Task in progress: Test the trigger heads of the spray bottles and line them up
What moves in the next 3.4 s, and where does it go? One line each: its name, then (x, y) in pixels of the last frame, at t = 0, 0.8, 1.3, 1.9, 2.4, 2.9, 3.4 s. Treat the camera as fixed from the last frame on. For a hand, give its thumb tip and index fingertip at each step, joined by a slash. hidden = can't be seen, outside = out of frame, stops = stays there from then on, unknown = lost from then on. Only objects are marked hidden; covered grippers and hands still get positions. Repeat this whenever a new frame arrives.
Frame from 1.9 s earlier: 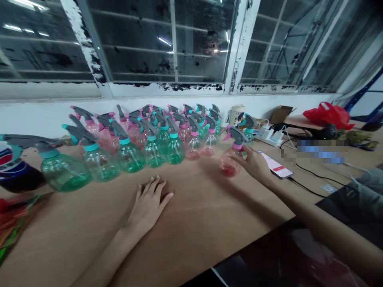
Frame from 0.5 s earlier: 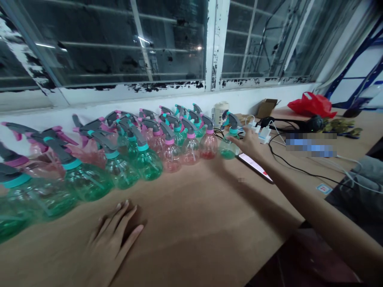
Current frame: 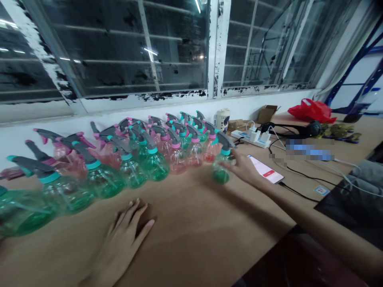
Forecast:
green spray bottle: (223, 163) (149, 231) (150, 231) (137, 232) (140, 228) (138, 226) (145, 223)
left hand: (149, 222)/(147, 207) (166, 249)/(159, 213) (164, 257)/(161, 210) (144, 219)/(143, 204) (148, 224)/(144, 204) (149, 225)/(144, 205) (150, 221)/(145, 207)
right hand: (219, 161)/(225, 155) (148, 219)/(142, 192) (133, 219)/(129, 207) (135, 216)/(127, 207) (138, 214)/(132, 202) stops

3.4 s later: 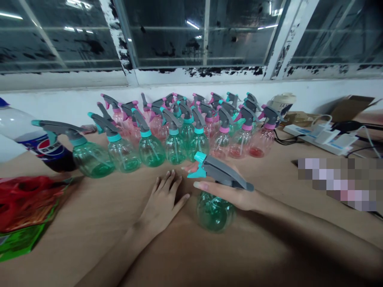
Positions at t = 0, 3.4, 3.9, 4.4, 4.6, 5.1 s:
green spray bottle: (216, 202) (219, 243) (220, 245) (214, 235) (239, 232) (292, 153)
right hand: (197, 188)/(189, 173) (194, 235)/(185, 212) (193, 225)/(192, 222) (198, 250)/(201, 210) (226, 235)/(222, 209) (292, 142)/(300, 148)

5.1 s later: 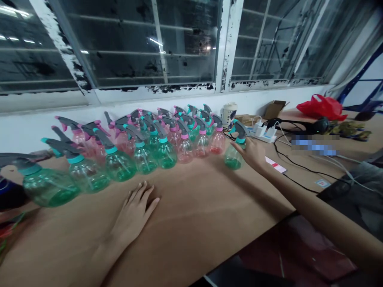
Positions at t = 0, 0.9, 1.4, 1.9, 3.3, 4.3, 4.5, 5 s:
green spray bottle: (45, 183) (45, 183) (43, 193) hidden (197, 200) (181, 193) stops
left hand: (154, 200)/(152, 189) (77, 226)/(75, 215) (63, 196)/(30, 192) unknown

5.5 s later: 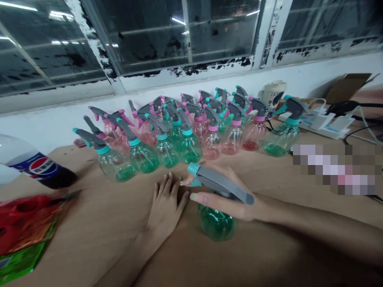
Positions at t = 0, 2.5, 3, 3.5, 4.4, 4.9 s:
green spray bottle: (217, 212) (221, 221) (221, 220) (222, 220) (221, 217) (220, 216)
right hand: (196, 201)/(189, 188) (197, 212)/(194, 203) (197, 211)/(188, 195) (197, 208)/(193, 200) (197, 206)/(189, 193) (195, 201)/(191, 190)

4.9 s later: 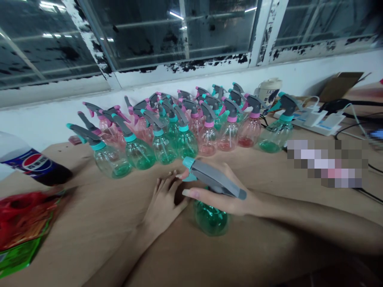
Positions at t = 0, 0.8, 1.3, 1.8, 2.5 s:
green spray bottle: (212, 207) (208, 206) (174, 201) (127, 190) (70, 176)
right hand: (188, 194)/(184, 183) (183, 220)/(178, 179) (185, 230)/(179, 158) (184, 211)/(183, 192) (185, 210)/(187, 201)

